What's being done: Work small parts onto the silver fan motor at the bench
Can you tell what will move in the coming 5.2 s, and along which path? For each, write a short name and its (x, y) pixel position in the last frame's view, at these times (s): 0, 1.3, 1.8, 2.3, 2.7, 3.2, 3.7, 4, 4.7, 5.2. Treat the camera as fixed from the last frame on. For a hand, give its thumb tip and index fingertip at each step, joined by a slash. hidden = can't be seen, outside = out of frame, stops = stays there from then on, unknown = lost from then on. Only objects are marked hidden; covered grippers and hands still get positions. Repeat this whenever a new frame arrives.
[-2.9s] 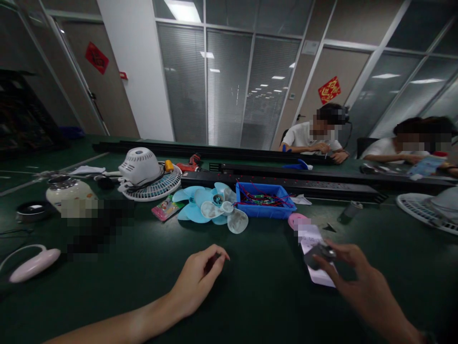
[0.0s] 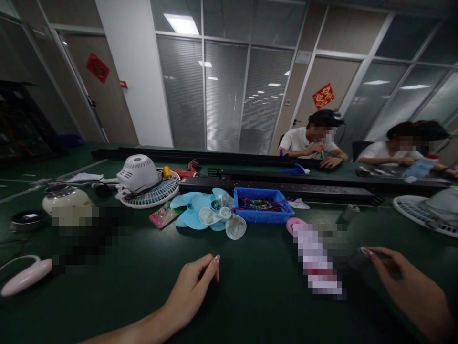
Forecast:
silver cylindrical fan motor: (359, 258) (246, 295) (242, 294) (245, 291) (256, 276) (261, 265) (258, 265) (260, 268) (263, 279) (257, 272)
left hand: (220, 258)/(217, 281) (235, 310)/(244, 277) (240, 291)/(249, 280) (222, 275)/(227, 274) (226, 285)/(228, 284) (213, 266)/(218, 275) (213, 271)/(209, 291) stops
right hand: (370, 257)/(371, 252) (250, 307)/(241, 290) (236, 317)/(236, 274) (241, 309)/(237, 278) (260, 261)/(241, 263) (262, 251)/(242, 261) (258, 253)/(244, 259) (260, 253)/(245, 255) (269, 248)/(240, 256) (264, 253)/(240, 256)

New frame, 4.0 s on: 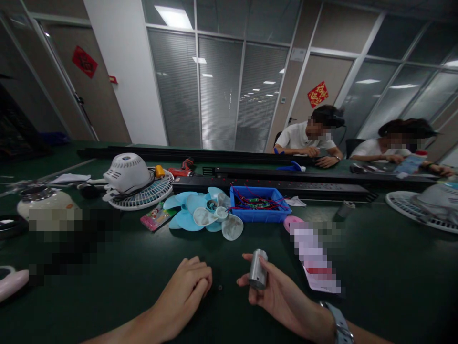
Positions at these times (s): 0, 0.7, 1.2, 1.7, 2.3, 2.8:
silver cylindrical fan motor: (258, 269) (261, 282) (255, 274) (251, 276) (258, 278) (255, 278)
right hand: (258, 254)/(242, 257) (267, 249)/(237, 258) (262, 254)/(237, 258) (259, 257)/(236, 257) stops

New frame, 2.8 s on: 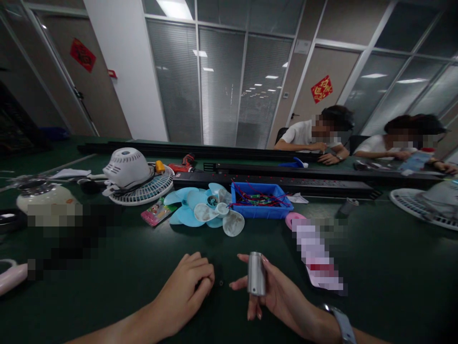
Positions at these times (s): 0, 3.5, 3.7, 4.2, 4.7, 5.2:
silver cylindrical fan motor: (256, 274) hidden (261, 281) (261, 269) (261, 279) (268, 272)
left hand: (211, 276)/(209, 293) (205, 273)/(201, 287) (207, 272)/(203, 289) (209, 269)/(202, 289) (211, 270)/(203, 291) (210, 273)/(203, 293)

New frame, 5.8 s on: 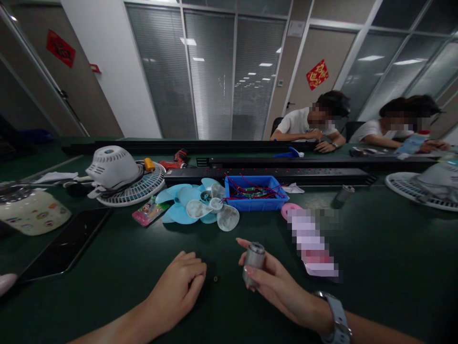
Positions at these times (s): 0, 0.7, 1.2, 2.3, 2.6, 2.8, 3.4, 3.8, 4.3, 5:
silver cylindrical fan motor: (253, 265) (250, 261) (252, 259) (256, 255) (256, 256) (257, 254) (262, 251) (266, 252) (267, 259) (260, 255)
right hand: (246, 269)/(236, 244) (251, 261)/(241, 249) (255, 247)/(239, 243) (257, 240)/(241, 244) (258, 240)/(242, 244) (258, 239)/(242, 243) (264, 237)/(241, 245) (265, 238)/(241, 245) (267, 242)/(239, 249) (260, 246)/(242, 242)

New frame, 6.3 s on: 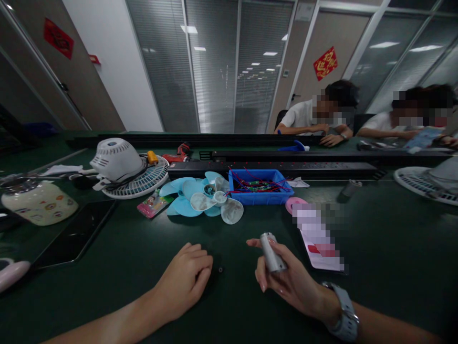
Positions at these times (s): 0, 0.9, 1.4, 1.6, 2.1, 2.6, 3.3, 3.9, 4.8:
silver cylindrical fan motor: (273, 252) (278, 254) (278, 254) (277, 253) (276, 249) (264, 256) (262, 252) (269, 258) (264, 255)
right hand: (266, 237)/(245, 245) (276, 233)/(254, 264) (278, 233)/(257, 267) (277, 232)/(255, 265) (277, 231)/(253, 258) (263, 247)/(247, 250) (264, 241)/(241, 243) (274, 230)/(240, 245) (271, 231)/(240, 237)

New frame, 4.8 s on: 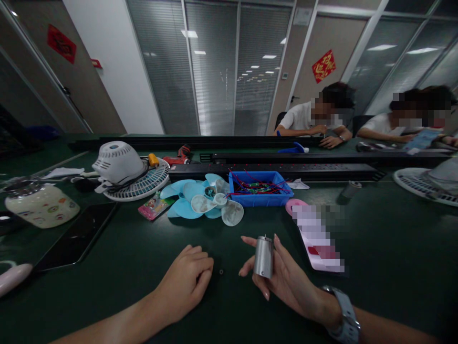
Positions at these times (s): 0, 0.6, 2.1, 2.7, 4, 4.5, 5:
silver cylindrical fan motor: (264, 257) (268, 261) (298, 258) (367, 238) stops
tiny dark metal ring: (221, 271) (221, 271) (221, 271) (221, 271) hidden (375, 229) hidden
right hand: (271, 233)/(240, 239) (261, 249)/(243, 246) (291, 265)/(289, 248) (360, 240)/(358, 228) unknown

